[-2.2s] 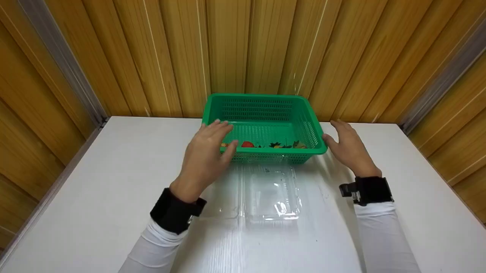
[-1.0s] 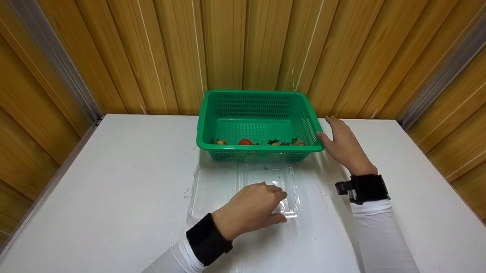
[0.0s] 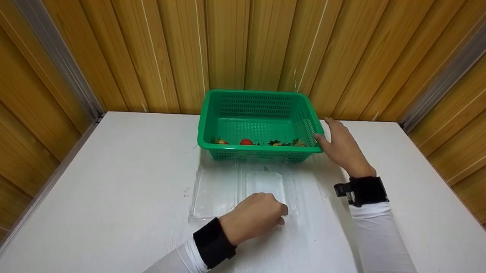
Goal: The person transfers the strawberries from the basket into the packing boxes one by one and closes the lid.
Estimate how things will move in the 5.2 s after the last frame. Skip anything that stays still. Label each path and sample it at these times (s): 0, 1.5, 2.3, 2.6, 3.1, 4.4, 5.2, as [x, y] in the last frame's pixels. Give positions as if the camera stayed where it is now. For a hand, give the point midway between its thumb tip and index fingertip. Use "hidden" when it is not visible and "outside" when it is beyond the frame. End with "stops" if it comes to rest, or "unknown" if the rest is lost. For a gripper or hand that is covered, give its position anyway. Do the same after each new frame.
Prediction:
right hand: [326, 130] [297, 139] [296, 144] [296, 145] [297, 144] [298, 139] [300, 135]

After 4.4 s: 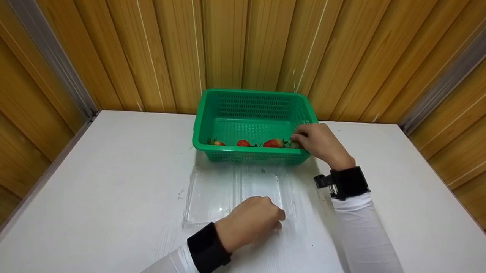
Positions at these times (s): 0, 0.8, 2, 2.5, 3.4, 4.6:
red strawberry with green leaves: [295, 145] [297, 143] [294, 142] [292, 143] [274, 155] [265, 167]
right hand: [296, 141] [298, 137] [294, 135] [291, 137] [272, 152] [265, 166]

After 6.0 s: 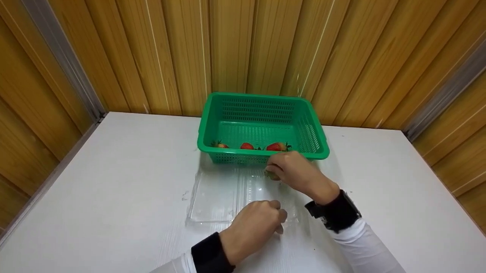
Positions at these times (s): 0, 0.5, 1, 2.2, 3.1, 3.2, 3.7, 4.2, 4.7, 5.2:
red strawberry with green leaves: [272, 174] [272, 176] [272, 177] [270, 180] [261, 183] stops
right hand: [272, 172] [272, 175] [272, 177] [269, 179] [271, 176] [271, 175] [270, 169] [271, 158] [279, 151] [290, 146]

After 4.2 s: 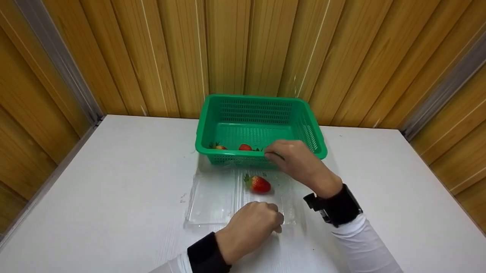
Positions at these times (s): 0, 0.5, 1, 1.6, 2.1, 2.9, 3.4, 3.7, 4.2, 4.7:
right hand: [269, 158] [277, 152] [288, 147] [292, 145] [293, 147] [295, 153] [291, 151] [295, 152] [294, 153] [292, 155]

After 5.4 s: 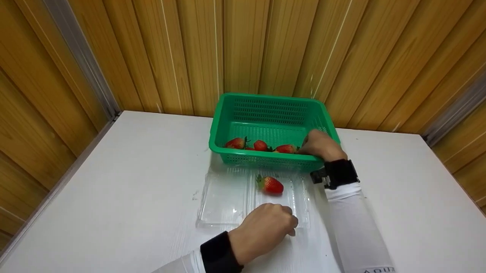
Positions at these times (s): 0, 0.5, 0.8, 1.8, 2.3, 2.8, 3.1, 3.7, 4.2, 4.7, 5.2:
small red strawberry: hidden [308, 151] [308, 149] [309, 146] [311, 147] [309, 146] [306, 146] [303, 149] [298, 156] [289, 164] [282, 180]
right hand: [306, 156] [310, 152] [315, 151] [315, 146] [316, 147] [309, 144] [306, 144] [302, 152] [295, 157] [284, 172] [279, 185]

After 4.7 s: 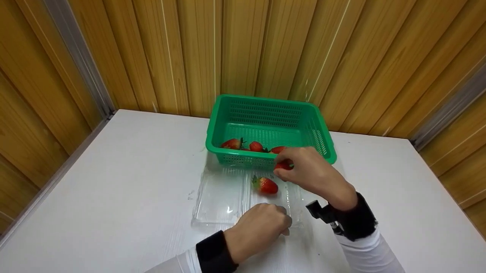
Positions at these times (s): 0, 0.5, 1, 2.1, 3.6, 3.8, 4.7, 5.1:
small red strawberry: [284, 165] [277, 180] [270, 188] [268, 196] hidden hidden hidden hidden
right hand: [280, 173] [275, 185] [268, 194] [267, 200] [260, 206] stops

